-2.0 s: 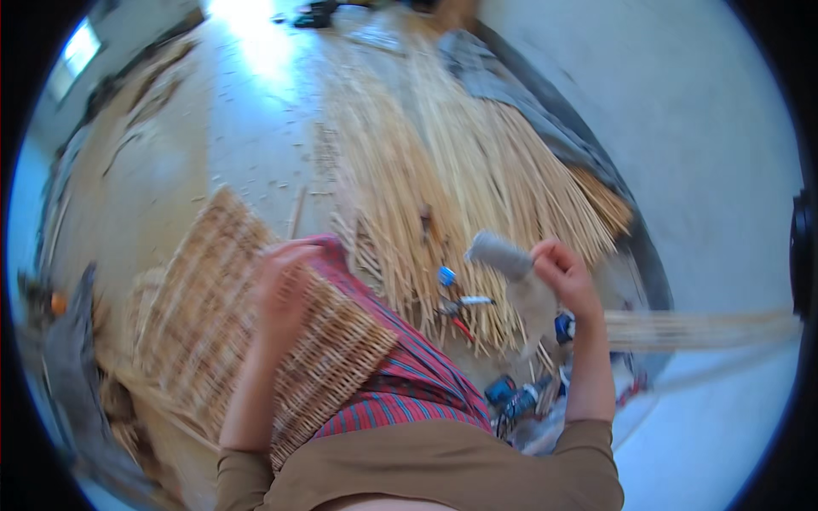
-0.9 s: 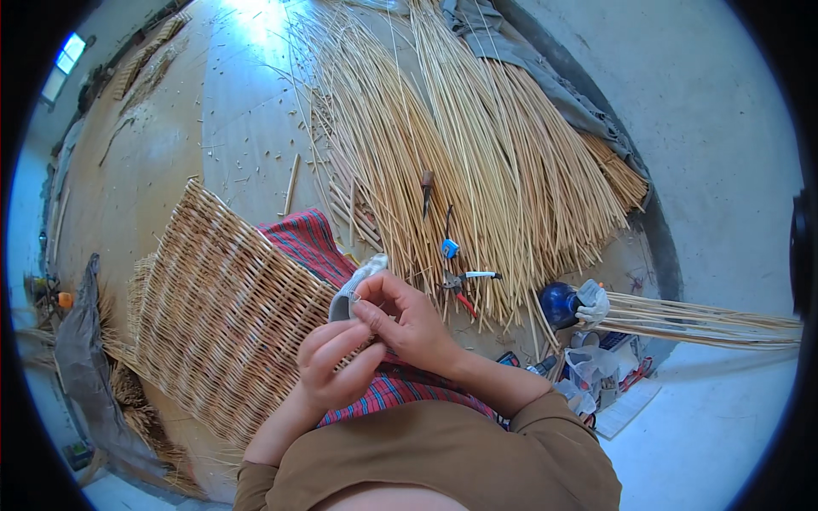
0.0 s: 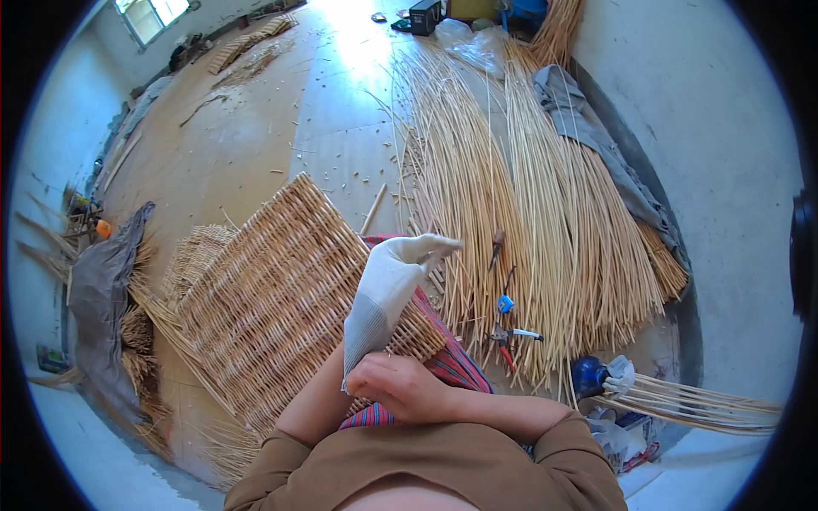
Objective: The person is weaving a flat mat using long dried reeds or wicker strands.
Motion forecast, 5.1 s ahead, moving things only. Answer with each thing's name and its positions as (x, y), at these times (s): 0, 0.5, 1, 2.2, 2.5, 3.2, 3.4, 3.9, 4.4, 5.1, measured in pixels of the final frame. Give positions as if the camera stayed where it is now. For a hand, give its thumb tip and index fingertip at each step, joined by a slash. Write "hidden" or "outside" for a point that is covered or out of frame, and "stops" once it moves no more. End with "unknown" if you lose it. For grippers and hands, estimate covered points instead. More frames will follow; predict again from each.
large woven wicker panel: (288, 300) (288, 300) (288, 300) (280, 291) (274, 292) (275, 289) (274, 290) (272, 293) (272, 293) (284, 297)
bundle of long reeds: hidden hidden hidden hidden hidden (462, 228) (466, 224) (483, 219) (474, 222) (474, 213)
left hand: (442, 262)/(456, 244) (412, 231)/(423, 208) (248, 230)/(278, 181) (356, 312)/(331, 276) (350, 316)/(324, 281) (353, 316)/(326, 281) unknown
right hand: (358, 386)/(356, 381) (350, 385)/(349, 380) (355, 352)/(349, 340) (461, 287)/(476, 268) (448, 285)/(464, 263) (455, 275)/(469, 261) (458, 272)/(471, 260) (486, 270)/(494, 263) (473, 279)/(486, 275) (478, 242)/(469, 241)

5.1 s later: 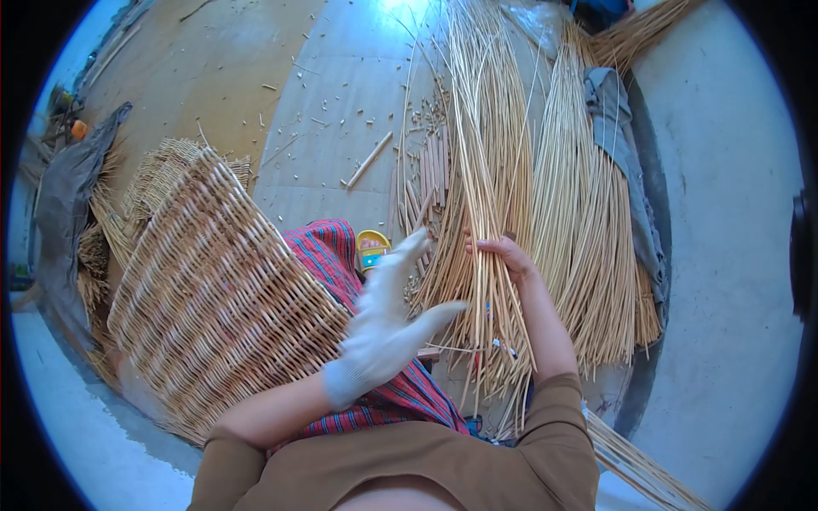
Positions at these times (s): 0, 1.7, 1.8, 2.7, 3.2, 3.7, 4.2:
bundle of long reeds: (483, 204) (469, 223) (470, 222) (508, 235) (508, 234) (448, 206) (487, 250)
left hand: (458, 307)/(420, 243) (476, 283)/(477, 275) (476, 282)/(476, 274) (518, 304)/(490, 296) (527, 317)/(528, 279) (556, 349)/(566, 258) (601, 470)/(642, 443)
right hand: (478, 241)/(466, 233) (493, 285)/(497, 263) (493, 284)/(496, 263) (498, 333)/(515, 300) (466, 396)/(491, 342) (446, 350)/(466, 338) (430, 386)/(474, 367)

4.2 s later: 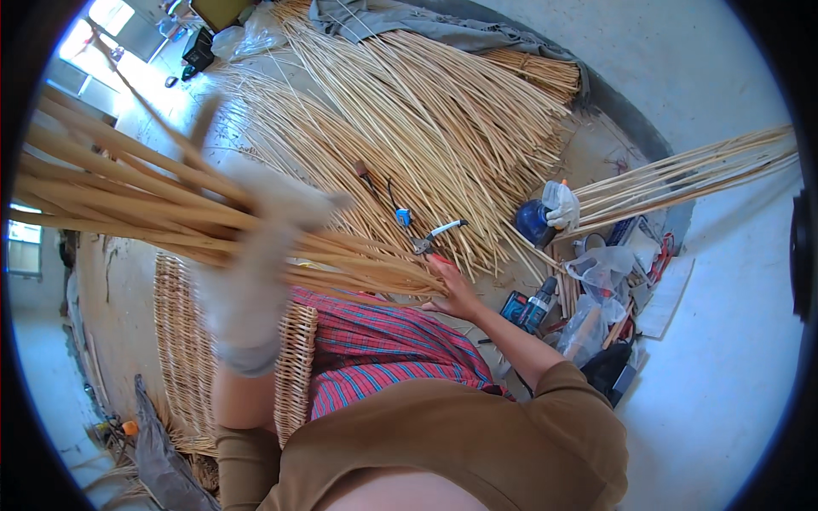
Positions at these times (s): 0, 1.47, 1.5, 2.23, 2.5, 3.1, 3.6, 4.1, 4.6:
bundle of long reeds: (204, 217) (278, 293) (280, 291) (298, 293) (281, 303) (268, 313) (313, 339) (350, 282) (368, 273)
small translucent plastic bag: (601, 271) (602, 278) (605, 280) (606, 280) (611, 274) (624, 276) stops
left hand: (300, 218)/(279, 158) (128, 295)/(142, 327) (130, 292)/(144, 324) (152, 262)/(175, 289) (143, 269)/(163, 311) (130, 294)/(157, 320) (102, 347)/(151, 353) (386, 259)/(416, 218) (620, 360)/(588, 265)
right hand: (421, 308)/(426, 261) (594, 284)/(595, 277) (598, 286)/(598, 279) (593, 292)/(593, 290) (602, 280)/(601, 276) (562, 257)/(562, 237) (484, 274)/(484, 249) (593, 237)/(599, 236) (583, 241)/(586, 236)

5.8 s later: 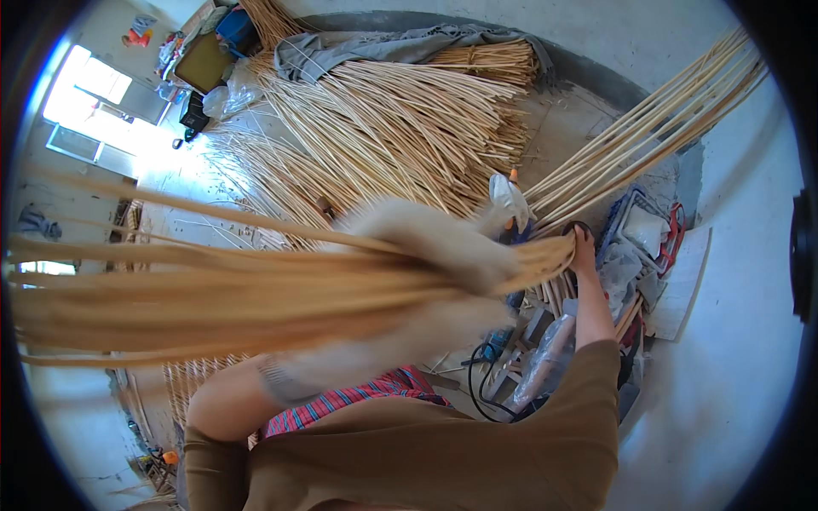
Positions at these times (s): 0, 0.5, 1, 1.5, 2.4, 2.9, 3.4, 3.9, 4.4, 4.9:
large woven wicker panel: (189, 383) (189, 383) (189, 383) (189, 383) (217, 389) (222, 392) (241, 384) (240, 382) (224, 387) (209, 390)
bundle of long reeds: (320, 291) (402, 384) (412, 355) (602, 194) (654, 188) (630, 144) (182, 230) (245, 222) (186, 211) (164, 271)
left hand: (460, 312)/(471, 248) (485, 337)/(512, 318) (505, 317)/(526, 294) (608, 255)/(596, 230) (215, 299)/(223, 293) (193, 309)/(198, 303) (171, 346)/(167, 346) (173, 357)/(173, 358) (170, 364)/(174, 374) (172, 369)/(178, 377)
right hand: (568, 241)/(579, 223) (545, 260)/(560, 241) (542, 258)/(559, 239) (553, 247)/(562, 231) (606, 197)/(608, 200) (614, 181)/(615, 177) (378, 153)/(375, 140) (386, 232)/(385, 228) (347, 224)/(345, 219) (292, 246)/(289, 239)

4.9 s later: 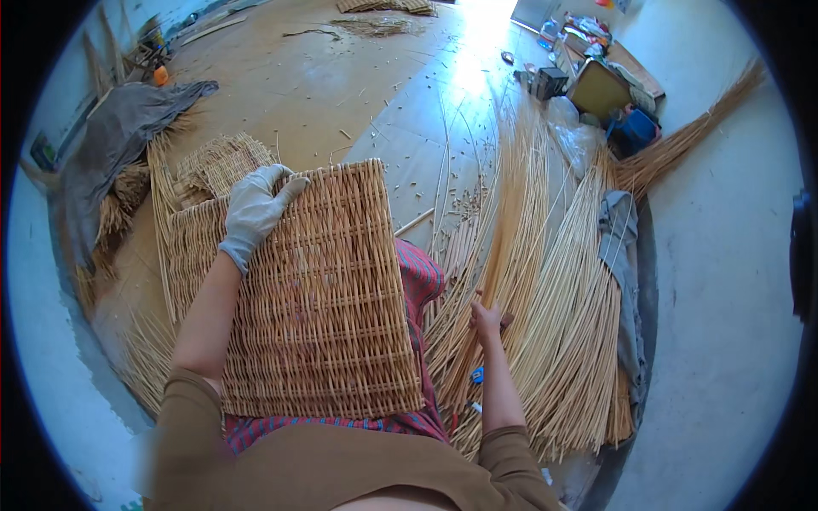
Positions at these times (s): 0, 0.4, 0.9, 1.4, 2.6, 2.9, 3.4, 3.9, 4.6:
large woven wicker panel: (307, 294) (303, 295) (300, 304) (286, 302) (277, 259) (278, 257) (272, 252) (277, 261) (266, 252)
bundle of long reeds: (501, 243) (426, 235) (405, 166) stops
single long reed: hidden hidden (436, 280) hidden (502, 149) (501, 154) (504, 150) (494, 140) (515, 174)
left hand: (301, 184)/(283, 180) (284, 194)/(269, 187) (273, 198)/(260, 192) (298, 192)/(282, 198) (345, 169)/(334, 191) (347, 171)/(335, 193) (346, 165)/(334, 194) (349, 168)/(334, 194) (375, 158)/(363, 183)
right hand: (470, 301)/(474, 292) (419, 277)/(431, 265) (435, 315)/(446, 312) (490, 261)/(479, 257) (424, 177)/(424, 178) (435, 173)/(436, 174) (427, 177)/(431, 177) (421, 179)/(426, 178) (422, 193)/(424, 192)

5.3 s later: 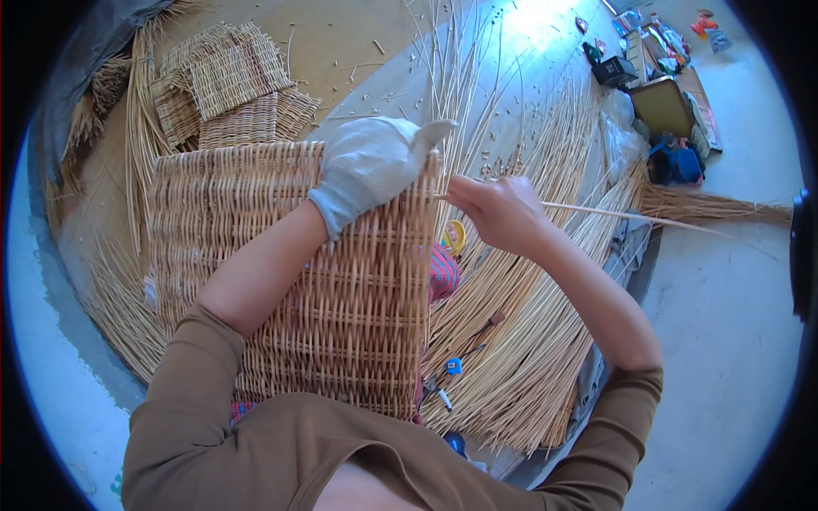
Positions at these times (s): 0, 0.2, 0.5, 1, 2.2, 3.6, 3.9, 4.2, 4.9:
large woven wicker panel: (300, 278) (299, 281) (317, 283) (278, 285) (269, 238) (304, 293) (311, 297) stops
single long reed: (588, 210) (575, 225) (534, 200) (453, 126) (534, 136) (489, 168) (490, 174) (488, 169) (485, 170)
crumpled white work glove: hidden hidden hidden (474, 475) (396, 467) hidden hidden hidden hidden
blue spray bottle with orange nozzle: (454, 445) (454, 445) (454, 445) (454, 445) (454, 445) (416, 393) (416, 397) (411, 402) (413, 404)
left hand: (446, 130)/(407, 152) (446, 132)/(408, 153) (418, 130)/(408, 123) (356, 91)/(330, 98) (411, 80)/(388, 90) (353, 165)/(355, 131) (360, 169)/(363, 135) stops
right hand: (449, 199)/(460, 195) (444, 200)/(452, 198) (461, 213)/(457, 197) (387, 417)/(391, 419) (388, 474)/(402, 471) (457, 390)/(432, 389) (449, 385)/(428, 386) (429, 382)/(411, 391) (437, 383)/(421, 390)

